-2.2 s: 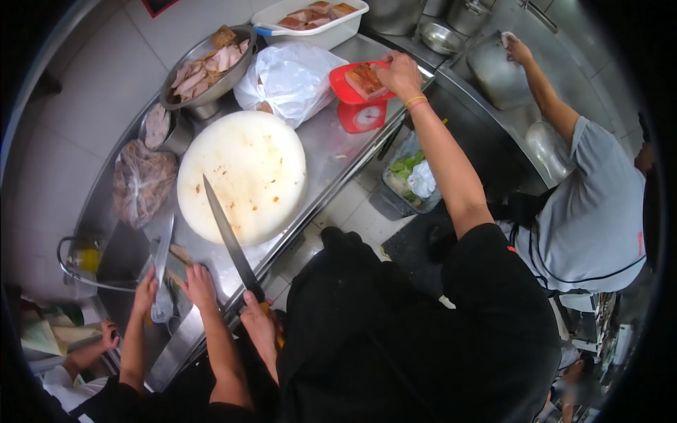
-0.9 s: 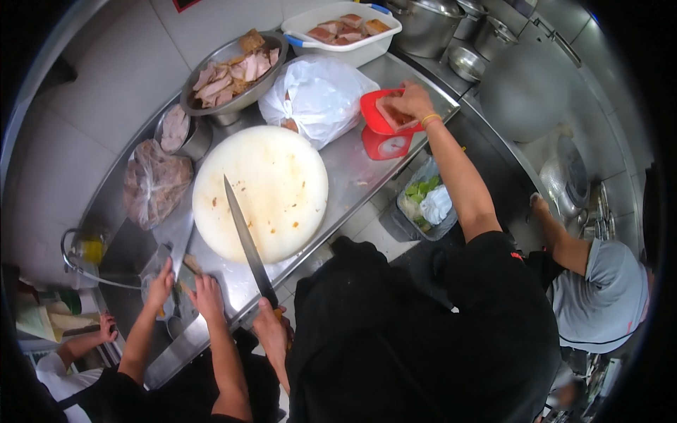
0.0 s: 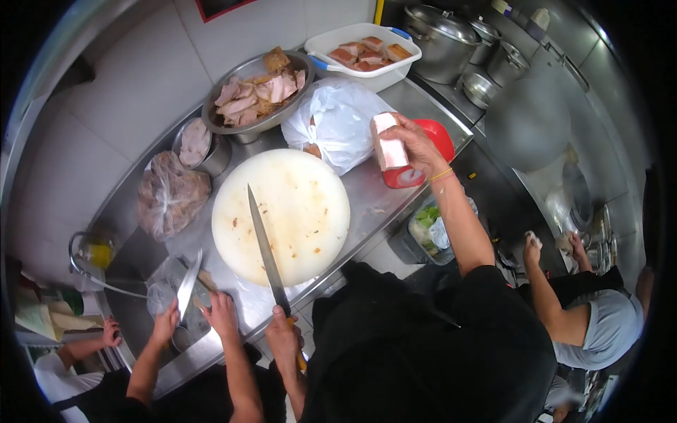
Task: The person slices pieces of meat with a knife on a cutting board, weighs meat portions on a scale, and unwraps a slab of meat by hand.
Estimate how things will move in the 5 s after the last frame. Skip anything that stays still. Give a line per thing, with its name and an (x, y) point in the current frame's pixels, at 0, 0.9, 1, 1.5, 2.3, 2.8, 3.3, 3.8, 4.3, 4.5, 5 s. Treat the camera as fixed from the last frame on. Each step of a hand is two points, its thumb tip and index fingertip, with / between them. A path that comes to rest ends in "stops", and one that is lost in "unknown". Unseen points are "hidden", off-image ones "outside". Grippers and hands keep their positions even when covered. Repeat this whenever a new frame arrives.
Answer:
long knife with yellow handle: (269, 260) (276, 234) (275, 232) (276, 248) (270, 273) (281, 253) (288, 260) (278, 243) (274, 236) (284, 250) (279, 239)
small block of pork belly: (389, 142) (362, 65) (353, 69) (294, 168) (284, 232) stops
left hand: (273, 306)/(295, 322) (292, 257)/(321, 274) (299, 260)/(328, 278) (303, 280)/(329, 294) (291, 322)/(314, 333) (306, 303)/(323, 318) (315, 305)/(331, 322) (301, 282)/(319, 298) (293, 270)/(313, 286) (307, 290)/(325, 305) (296, 266)/(314, 286)
right hand: (381, 134)/(377, 120) (358, 66)/(354, 49) (347, 69)/(339, 58) (277, 162)/(271, 168) (279, 221)/(274, 212) (275, 226)/(268, 214) stops

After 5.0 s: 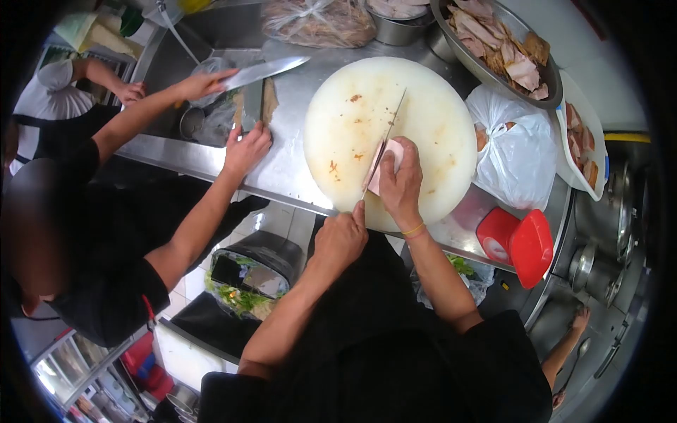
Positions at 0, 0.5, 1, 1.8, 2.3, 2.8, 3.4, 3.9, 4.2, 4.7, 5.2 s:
long knife with yellow handle: (377, 163) (366, 186) (359, 200) (324, 199) (305, 189) (331, 159) (378, 182) (396, 172) (361, 190) (332, 203) (342, 182)
small block of pork belly: (384, 166) (377, 180) (386, 167) (384, 175) (389, 141) (576, 148) (584, 170) stops
thin slice of pork: hidden (364, 167) (371, 105) hidden hidden hidden hidden hidden hidden hidden hidden
left hand: (361, 203)/(350, 230) (350, 215)/(341, 240) (339, 237)/(325, 262) (302, 253)/(306, 277) (281, 240)/(293, 264) (306, 216)/(302, 242) (379, 239)/(364, 264) (382, 231)/(367, 261) (335, 244)/(324, 264) (298, 247)/(286, 260) (305, 236)/(295, 252)
right hand: (389, 155)/(396, 139) (373, 161)/(370, 159) (384, 107)/(383, 98) (394, 185)/(372, 169) (388, 164)/(395, 132) (563, 163)/(578, 147) (579, 163)/(587, 168) (531, 155)/(542, 131) (527, 148)/(528, 138) (522, 169)/(528, 158) (495, 242)/(501, 234)

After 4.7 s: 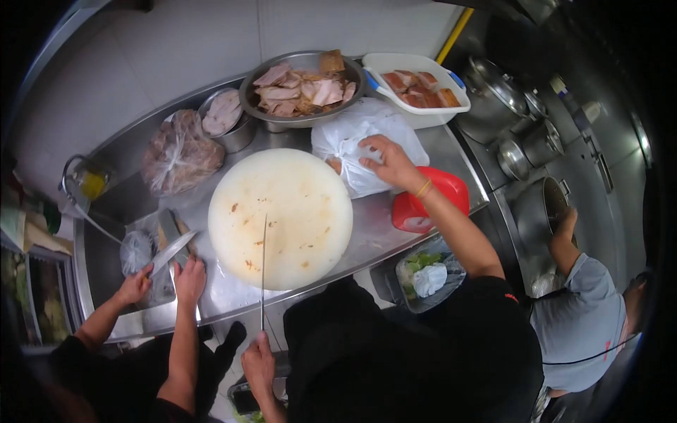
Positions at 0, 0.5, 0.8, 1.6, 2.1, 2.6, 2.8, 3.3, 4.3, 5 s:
long knife with yellow handle: (263, 288) (260, 269) (282, 256) (282, 258) (286, 246) (289, 243) (292, 240) (320, 213) (370, 151) (354, 153)
white plastic bag of meat: (366, 146) (366, 146) (366, 146) (366, 146) (366, 146) (368, 147) (368, 147) (381, 141) stops
left hand: (260, 331)/(264, 349) (259, 321)/(265, 339) (281, 302)/(279, 324) (300, 301)/(302, 323) (296, 285)/(293, 310) (296, 282)/(292, 305) (298, 280)/(296, 306) (310, 249)/(290, 272) (366, 165)/(334, 177) (347, 166)/(315, 174)
right hand: (363, 158)/(362, 147) (391, 219)/(390, 210) (378, 160)/(368, 126) (385, 169)/(365, 120) (384, 147)/(368, 125) (370, 148)/(357, 148) (375, 147)/(368, 144) (377, 118)/(369, 112) (354, 132)/(366, 122) (358, 126)/(368, 114)

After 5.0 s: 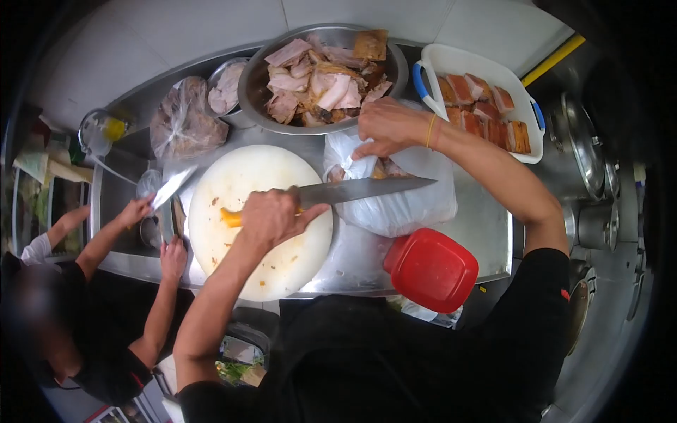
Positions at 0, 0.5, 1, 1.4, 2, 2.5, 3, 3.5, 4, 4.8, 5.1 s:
long knife with yellow handle: (344, 191) (361, 187) (256, 194) (265, 228) (267, 238) (269, 241) (263, 253) (267, 253) (273, 253) (278, 259) (273, 261)
red kitchen scale: (432, 269) (432, 269) (432, 269) (432, 269) (432, 269) (472, 266) stops
large slab of pork: hidden hidden (398, 158) (398, 158) (398, 158) (398, 158) (398, 158) (398, 158) (389, 161) (399, 159) (385, 164)
clear plastic wrap: hidden hidden (398, 158) (398, 158) (398, 158) (398, 158) (398, 158) (398, 158) (389, 161) (399, 159) (385, 164)
left hand: (325, 209)/(289, 204) (353, 204)/(320, 193) (236, 225)/(211, 236) (242, 273)/(225, 281) (249, 283)/(243, 288) (246, 288)/(240, 294) (247, 301)/(243, 305) (253, 301)/(247, 305) (256, 297)/(249, 301) (264, 300)/(257, 307) (262, 300)/(258, 309)
right hand: (361, 156)/(384, 141) (396, 155)/(387, 146) (421, 103)/(415, 94) (423, 128)/(417, 107) (356, 294)/(360, 270) (411, 249)/(421, 238) (377, 226)/(383, 217) (398, 237)/(397, 237) (404, 194)/(411, 177) (341, 172)/(362, 159) (345, 180)/(360, 168)

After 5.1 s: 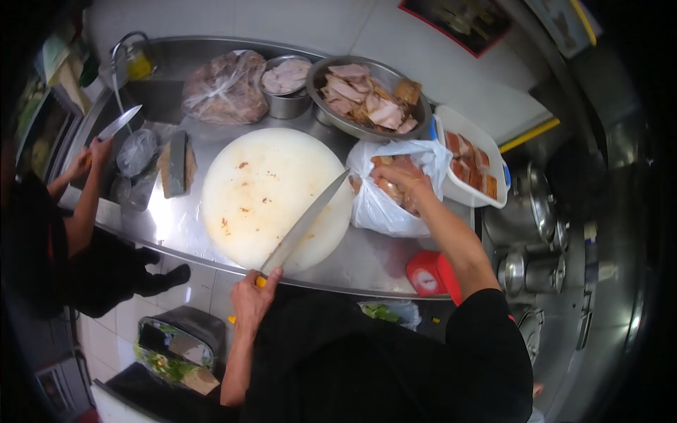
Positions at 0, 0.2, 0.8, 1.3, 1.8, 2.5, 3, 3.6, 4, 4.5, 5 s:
long knife with yellow handle: (296, 233) (295, 232) (321, 237) (312, 222) (230, 219) (216, 238) (208, 248) (205, 259) (217, 262) (234, 265) (227, 253)
large slab of pork: (397, 180) (401, 177) (419, 178) (443, 154) (381, 161) (292, 201) stops
clear plastic wrap: (397, 180) (401, 179) (420, 182) (440, 155) (379, 163) (294, 203) (292, 206) (292, 202) (288, 202) (291, 204) (294, 200)
left hand: (278, 269)/(261, 283) (278, 269)/(262, 284) (300, 266)/(274, 272) (287, 253)/(260, 261) (222, 281)/(218, 289) (200, 296)/(198, 308) (194, 303)/(195, 315) (203, 315)/(205, 326) (223, 318)/(225, 329) (243, 315)/(242, 327) (236, 308)/(238, 321)
right hand: (379, 177)/(388, 174) (384, 177)/(377, 168) (410, 179)/(418, 172) (462, 156)/(464, 136) (415, 164)/(413, 134) (309, 187)/(304, 163) (269, 177)/(258, 167) (264, 167)/(259, 166) (268, 165)/(260, 164) (266, 170)/(263, 168) (271, 164)/(264, 160)

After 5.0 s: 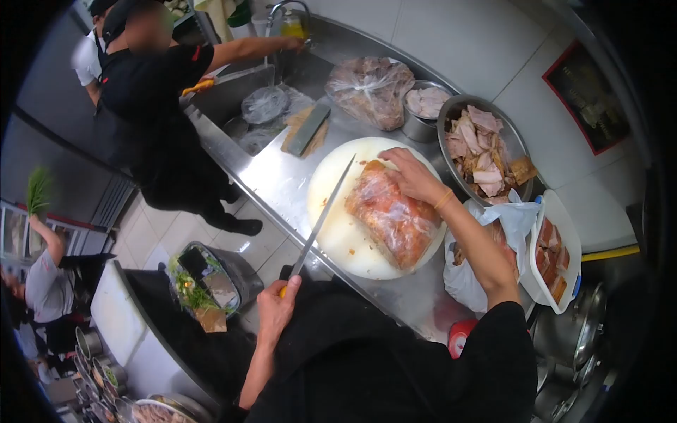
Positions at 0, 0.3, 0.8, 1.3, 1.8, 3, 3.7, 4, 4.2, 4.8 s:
long knife with yellow handle: (316, 228) (315, 226) (297, 228) (306, 232) (307, 227) (304, 227) (304, 227) (309, 230) (312, 222) (327, 252)
clear plastic wrap: (395, 215) (394, 214) (391, 215) (391, 216) (392, 217) (388, 218) (396, 217) (417, 208) (404, 210) (420, 212)
left hand: (297, 277)/(290, 289) (294, 276)/(286, 288) (283, 273)/(277, 287) (291, 273)/(281, 285) (289, 270)/(280, 282) (288, 267)/(281, 281) (288, 268)/(279, 281) (289, 268)/(279, 279) (290, 264)/(280, 276) (283, 274)/(266, 281)
right hand: (392, 174)/(387, 167) (386, 175)/(384, 174) (384, 176)/(376, 171) (391, 179)/(381, 172) (383, 180)/(378, 173) (375, 198)/(369, 190) (389, 199)/(414, 200) (412, 149)/(434, 161) (396, 209)/(417, 180) (453, 168)/(442, 170)

